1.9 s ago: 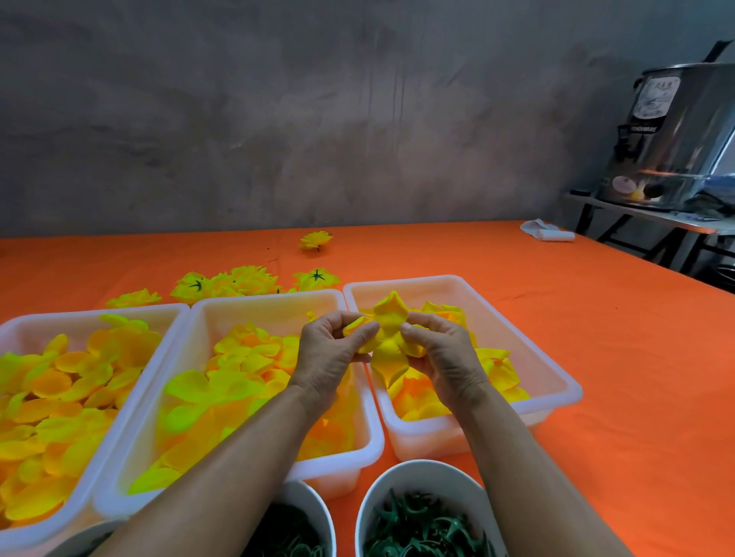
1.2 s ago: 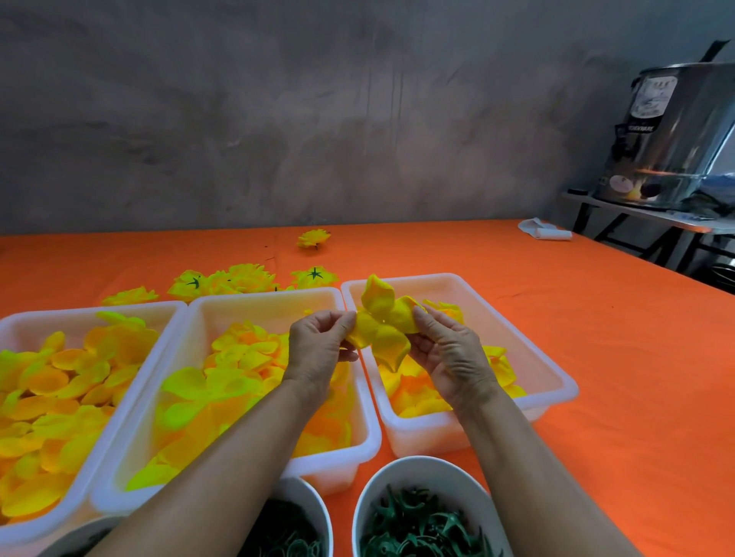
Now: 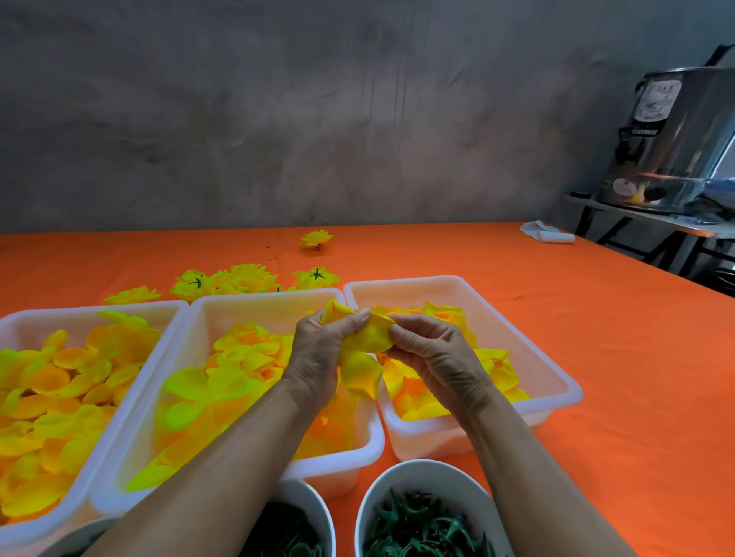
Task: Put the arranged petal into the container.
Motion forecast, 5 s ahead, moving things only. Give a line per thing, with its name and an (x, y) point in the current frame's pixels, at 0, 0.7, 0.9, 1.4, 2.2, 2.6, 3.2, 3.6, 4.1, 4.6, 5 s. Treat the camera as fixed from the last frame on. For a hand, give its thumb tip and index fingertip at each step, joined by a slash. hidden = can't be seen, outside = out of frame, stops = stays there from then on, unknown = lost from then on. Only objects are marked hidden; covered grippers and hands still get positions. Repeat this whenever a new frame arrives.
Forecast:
stack of yellow pointed petals: (358, 342) (373, 339) (384, 340) (395, 344) (432, 309) (435, 295) (406, 325) (392, 326) (392, 327) (434, 303) (435, 302)
single yellow pointed petal layer: hidden hidden hidden hidden (367, 322) (413, 342) hidden hidden hidden hidden hidden
single yellow pointed petal layer: hidden hidden hidden hidden hidden hidden hidden hidden hidden (372, 322) (416, 370)
left hand: (370, 314)/(362, 318) (362, 312)/(357, 308) (381, 328)/(372, 312) (397, 341)/(385, 326) (365, 310)/(368, 302) (394, 344)/(405, 327) (399, 336)/(390, 317) (367, 319)/(367, 326) (383, 326)/(364, 325) (371, 315)/(373, 311) (422, 356)/(407, 331)
right hand: (388, 332)/(380, 322) (385, 337)/(387, 327) (389, 338)/(397, 332) (390, 326)/(397, 329) (448, 310)/(450, 314) (447, 307)/(451, 306) (392, 322)/(410, 328) (391, 323)/(400, 323) (395, 323)/(401, 321) (446, 305)/(452, 302) (443, 307)/(450, 303)

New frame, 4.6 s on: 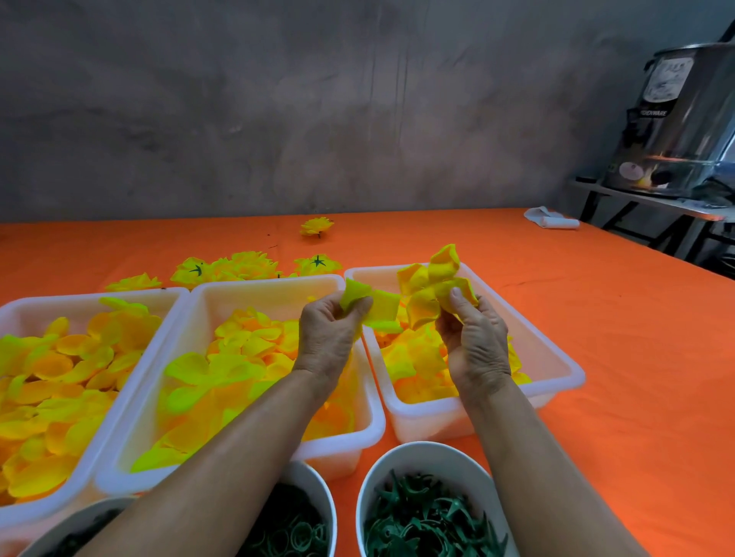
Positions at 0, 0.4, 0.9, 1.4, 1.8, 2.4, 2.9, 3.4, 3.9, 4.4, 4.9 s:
stack of yellow pointed petals: (435, 287) (437, 286) (440, 302) (435, 290) (403, 304) (401, 316) (401, 314) (431, 307) (439, 297) (447, 303) (439, 318)
single yellow pointed petal layer: (372, 306) (417, 353) (417, 367) (417, 367) (417, 367) (417, 367) (417, 367) (417, 367) hidden hidden hidden
single yellow pointed petal layer: hidden hidden hidden hidden hidden hidden (369, 306) (348, 302) (399, 316) (433, 359) hidden
left hand: (371, 299)/(374, 295) (423, 340)/(408, 315) (416, 348)/(403, 330) (421, 347)/(398, 347) (405, 321)/(388, 312) (366, 305)/(362, 301) (365, 307)/(364, 283) (355, 301)/(327, 281) (389, 311)/(393, 299) (425, 358)/(423, 342) (390, 327)/(384, 318)
right hand: (447, 289)/(453, 286) (445, 291)/(452, 287) (436, 292)/(451, 298) (432, 291)/(441, 291) (395, 309)/(421, 314) (400, 304)/(412, 306) (401, 303)/(412, 304) (433, 292)/(442, 297) (459, 298)/(460, 292) (450, 302)/(459, 298) (438, 318)/(452, 301)

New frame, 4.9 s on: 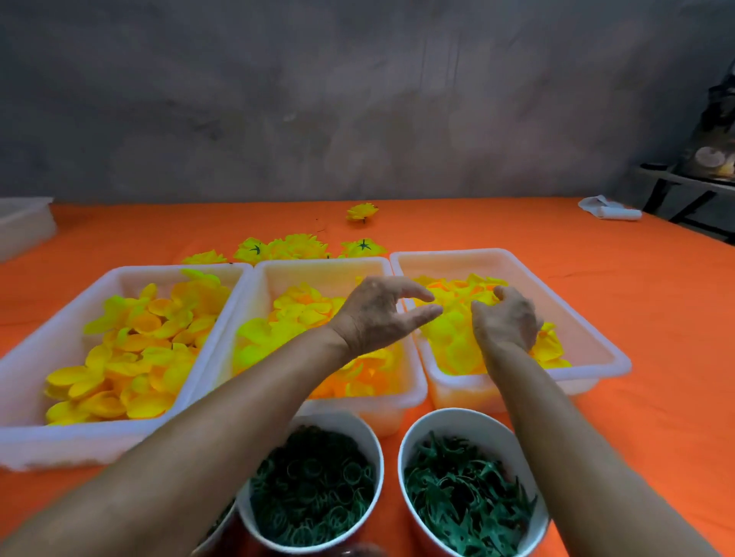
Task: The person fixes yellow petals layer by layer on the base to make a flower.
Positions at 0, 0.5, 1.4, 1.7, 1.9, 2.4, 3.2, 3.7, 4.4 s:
small dark green plastic base piece: hidden hidden hidden hidden hidden (178, 457) outside outside outside
left hand: (436, 304)/(430, 296) (322, 318)/(323, 315) (162, 433)/(182, 410) (168, 448)/(188, 426) (163, 449)/(184, 429) (146, 452)/(170, 432) outside outside outside
right hand: (482, 301)/(496, 286) (485, 327)/(499, 312) (197, 495)/(184, 490) (208, 475)/(202, 468) (213, 468)/(216, 465) (196, 465)/(178, 463) outside outside outside

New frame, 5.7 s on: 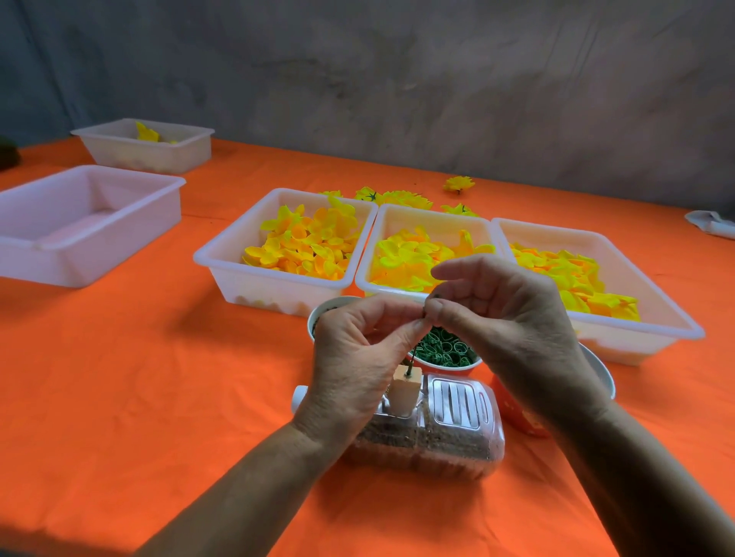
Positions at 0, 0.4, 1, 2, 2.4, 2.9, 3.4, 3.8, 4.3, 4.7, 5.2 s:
right hand: (419, 308)/(425, 275) (421, 308)/(415, 287) (431, 309)/(419, 294) (432, 308)/(422, 301) (431, 305)/(420, 299) (412, 302)/(405, 292) (429, 308)/(421, 303) (430, 307)/(419, 299) (414, 309)/(413, 291) (421, 312)/(417, 294) (446, 304)/(438, 292)

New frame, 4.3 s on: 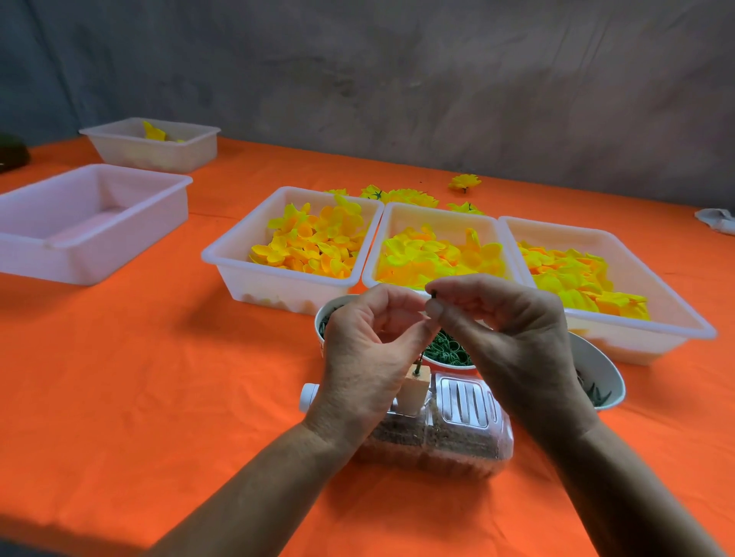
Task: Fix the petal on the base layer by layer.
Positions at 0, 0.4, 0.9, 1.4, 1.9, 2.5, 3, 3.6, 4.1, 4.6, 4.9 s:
small dark green plastic base piece: (434, 296) (440, 299) (453, 302) (443, 304) (439, 306) (436, 295) (433, 319) (425, 351) (419, 367) stops
left hand: (441, 313)/(431, 303) (446, 315)/(437, 307) (449, 311)/(444, 308) (440, 315)/(441, 306) (440, 311)/(438, 300) (443, 307)/(443, 302) (429, 327)/(427, 327) (427, 352)/(427, 346) (407, 296)/(406, 321) (329, 233)/(326, 234) (335, 250)/(336, 250)
right hand: (424, 308)/(423, 289) (430, 310)/(427, 293) (456, 302)/(448, 290) (443, 302)/(437, 298) (446, 305)/(442, 298) (434, 308)/(432, 302) (429, 330)/(424, 316) (414, 359)/(416, 352) (413, 362)/(414, 363) (412, 371)/(420, 364) (420, 352)/(419, 346)

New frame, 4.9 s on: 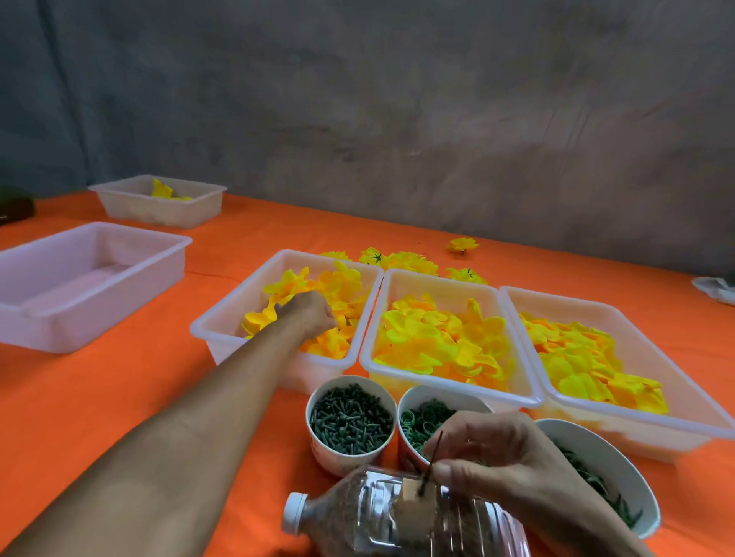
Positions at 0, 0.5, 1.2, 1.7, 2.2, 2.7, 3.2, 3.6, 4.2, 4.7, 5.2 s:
small yellow rounded petal layer: hidden (329, 304) (390, 305) (399, 310) (376, 311) (305, 288) (339, 300) (336, 311) (341, 310) (331, 302) (337, 310)
left hand: (332, 321)/(333, 321) (325, 312)/(323, 293) (368, 310)/(361, 298) (384, 308)/(378, 306) (370, 320)/(360, 314) (301, 290)/(298, 289) (336, 295)/(330, 297) (336, 306)/(321, 291) (346, 313)/(334, 310) (328, 290)/(319, 291) (340, 315)/(332, 304)
right hand: (426, 477)/(424, 464) (427, 422)/(425, 425) (382, 306)/(385, 308) (383, 310)/(386, 314) (360, 317)/(376, 327) (354, 312)/(353, 316) (341, 294)/(338, 297) (335, 309)/(342, 310) (328, 294)/(351, 308) (336, 303)/(348, 307) (340, 319)/(355, 309)

